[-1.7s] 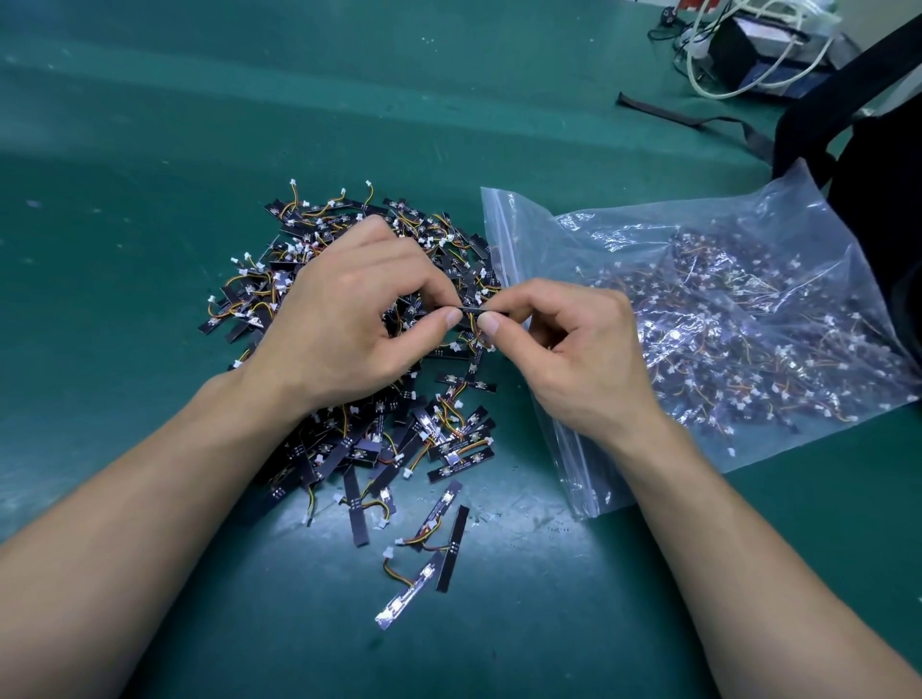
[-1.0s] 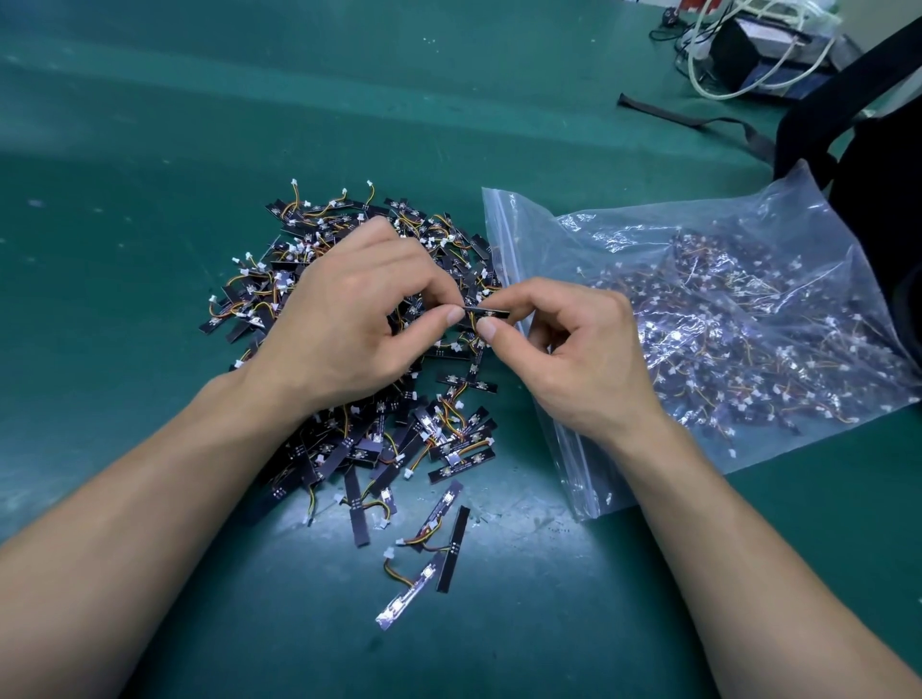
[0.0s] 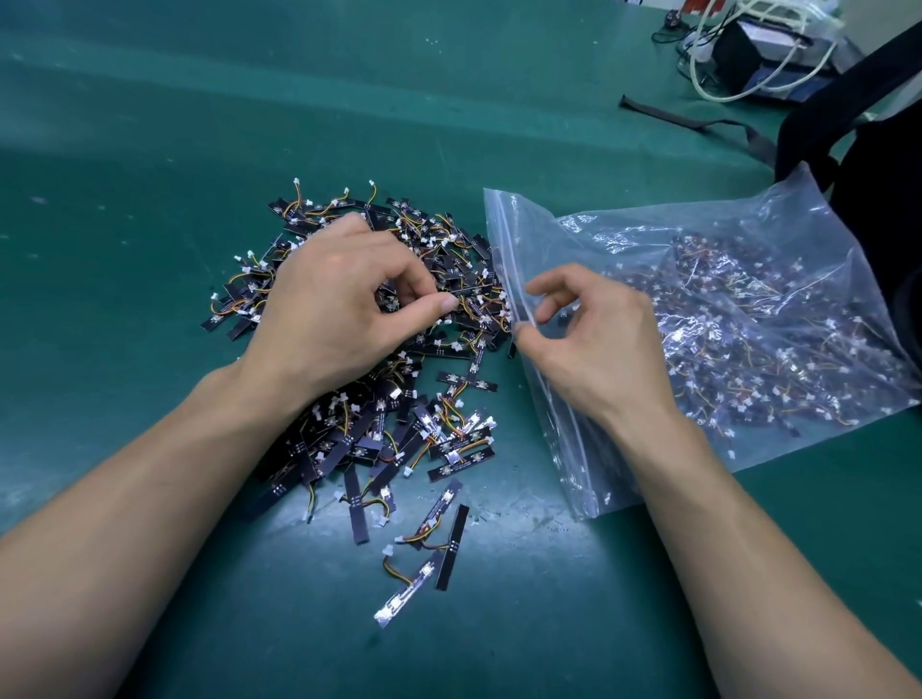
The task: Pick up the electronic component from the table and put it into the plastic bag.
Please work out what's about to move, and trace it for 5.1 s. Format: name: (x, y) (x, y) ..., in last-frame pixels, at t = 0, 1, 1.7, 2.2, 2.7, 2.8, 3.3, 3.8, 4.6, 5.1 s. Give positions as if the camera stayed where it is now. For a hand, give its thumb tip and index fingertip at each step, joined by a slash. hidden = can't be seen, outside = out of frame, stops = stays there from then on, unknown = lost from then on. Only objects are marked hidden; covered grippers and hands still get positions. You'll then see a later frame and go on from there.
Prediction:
clear plastic zip bag: (707, 334) (742, 333) (701, 334) stops
left hand: (456, 293)/(425, 303) (565, 340)/(565, 357) (442, 299)/(440, 283) (427, 258)/(414, 258) (472, 286)/(461, 284) (476, 295)/(464, 290) (453, 303)/(450, 293) (464, 309)/(455, 290) (457, 298)/(447, 299) (458, 298)/(448, 300)
right hand: (520, 320)/(525, 288) (594, 266)/(587, 238) (510, 315)/(515, 308) (516, 306)/(511, 308) (493, 287)/(490, 338) (490, 296)/(488, 337) (489, 311)/(485, 322) (495, 309)/(493, 303) (484, 315)/(489, 298) (485, 314)/(491, 303)

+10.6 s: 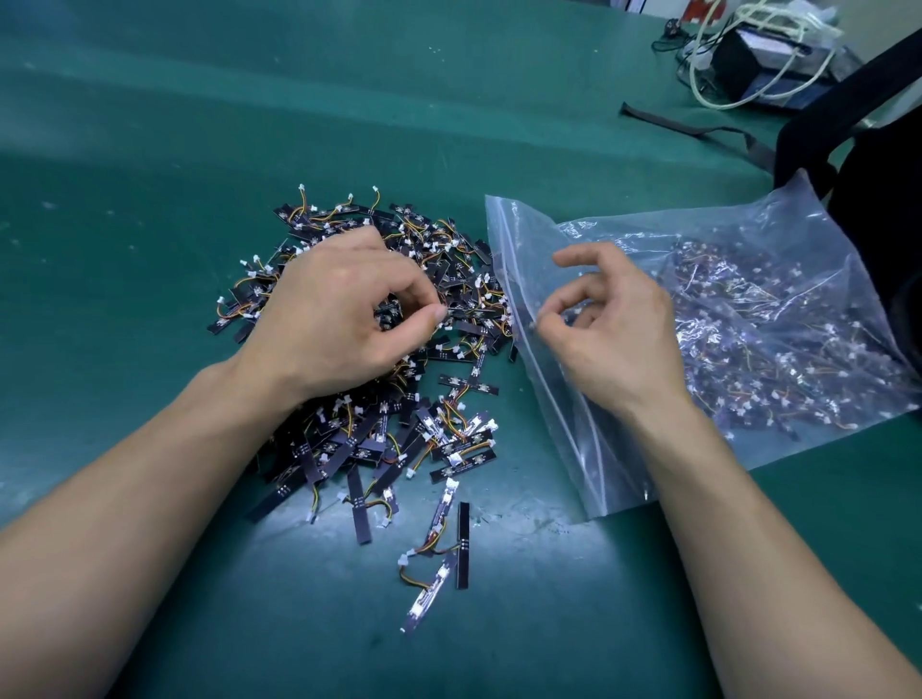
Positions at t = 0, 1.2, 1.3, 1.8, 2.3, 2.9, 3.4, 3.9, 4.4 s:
small black circuit strip with wire: hidden hidden hidden hidden (447, 289) (477, 314) stops
left hand: (445, 304)/(429, 313) (479, 282)/(466, 288) (457, 303)/(451, 302) (467, 323)/(456, 318) (446, 284)/(433, 294) (459, 302)/(451, 306) (459, 307)/(449, 312) stops
right hand: (547, 312)/(551, 259) (537, 306)/(545, 267) (518, 324)/(521, 293) (508, 323)/(516, 303) (511, 315)/(516, 300) (500, 315)/(497, 325) (495, 316)/(494, 323) (490, 321)/(489, 323) (486, 321)/(484, 315)

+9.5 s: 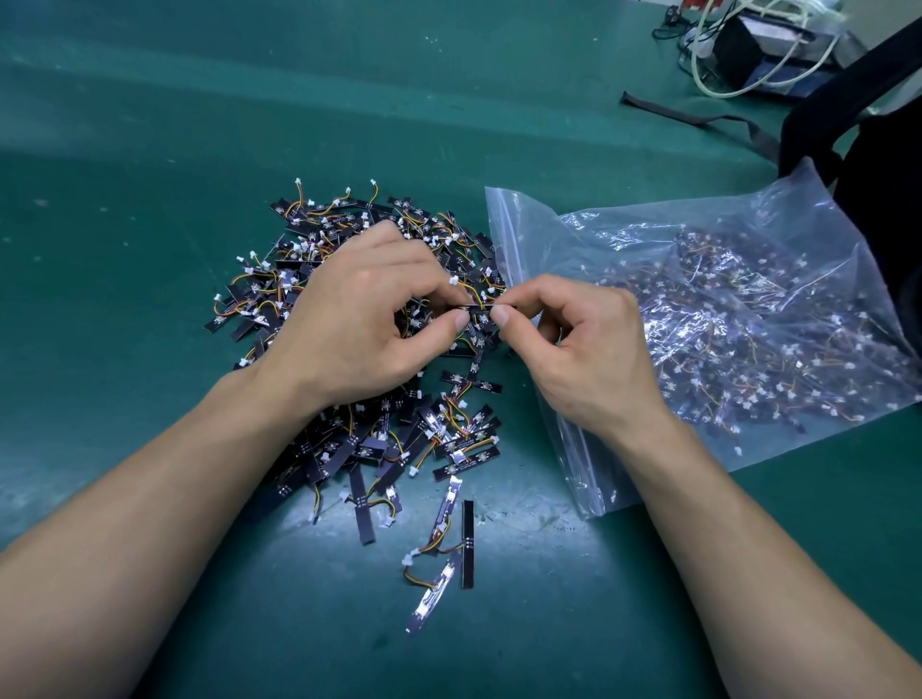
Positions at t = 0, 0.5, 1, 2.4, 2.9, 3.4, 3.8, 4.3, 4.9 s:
clear plastic zip bag: (707, 330) (714, 332) (744, 330) (713, 332) stops
small black circuit strip with wire: (478, 307) (447, 304) (560, 309) hidden hidden hidden hidden hidden hidden
small black circuit strip with wire: hidden hidden hidden (429, 242) (484, 286) (499, 295) (487, 300) stops
left hand: (462, 309)/(455, 308) (455, 304)/(437, 311) (555, 293)/(542, 308) (415, 236)/(416, 229) (470, 288)/(465, 282) (473, 314)/(473, 260) (463, 298)/(465, 300) (464, 293)/(460, 296) (463, 293)/(459, 297)
right hand: (499, 307)/(496, 313) (535, 315)/(536, 297) (606, 249)/(605, 229) (516, 310)/(519, 313) (503, 287)/(505, 303) (504, 293)/(508, 304) (491, 304)/(493, 305) (500, 302)/(493, 296) (501, 303)/(492, 297)

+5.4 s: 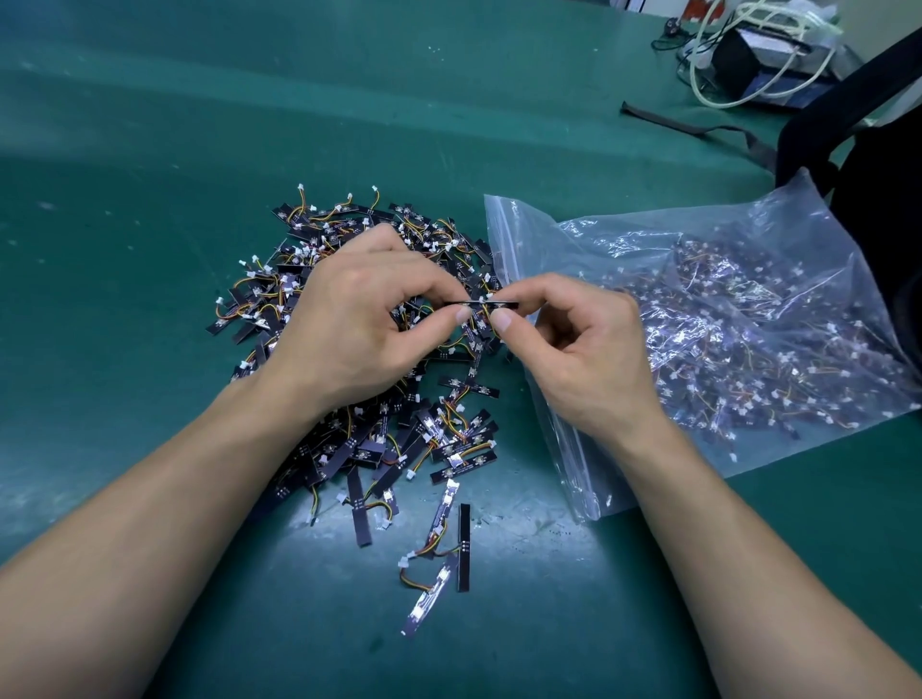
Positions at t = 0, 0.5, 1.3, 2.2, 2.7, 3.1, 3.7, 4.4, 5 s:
small black circuit strip with wire: (481, 303) (482, 304) (482, 306) (481, 306) (481, 309) (481, 305) (481, 306) (481, 308) (461, 295)
right hand: (497, 309)/(492, 303) (496, 310)/(495, 304) (496, 305)/(494, 306) (495, 312)/(488, 297) (498, 312)/(493, 311) (499, 310)/(494, 312) (495, 311)/(487, 304) (496, 314)/(490, 313) (526, 305)/(515, 279)

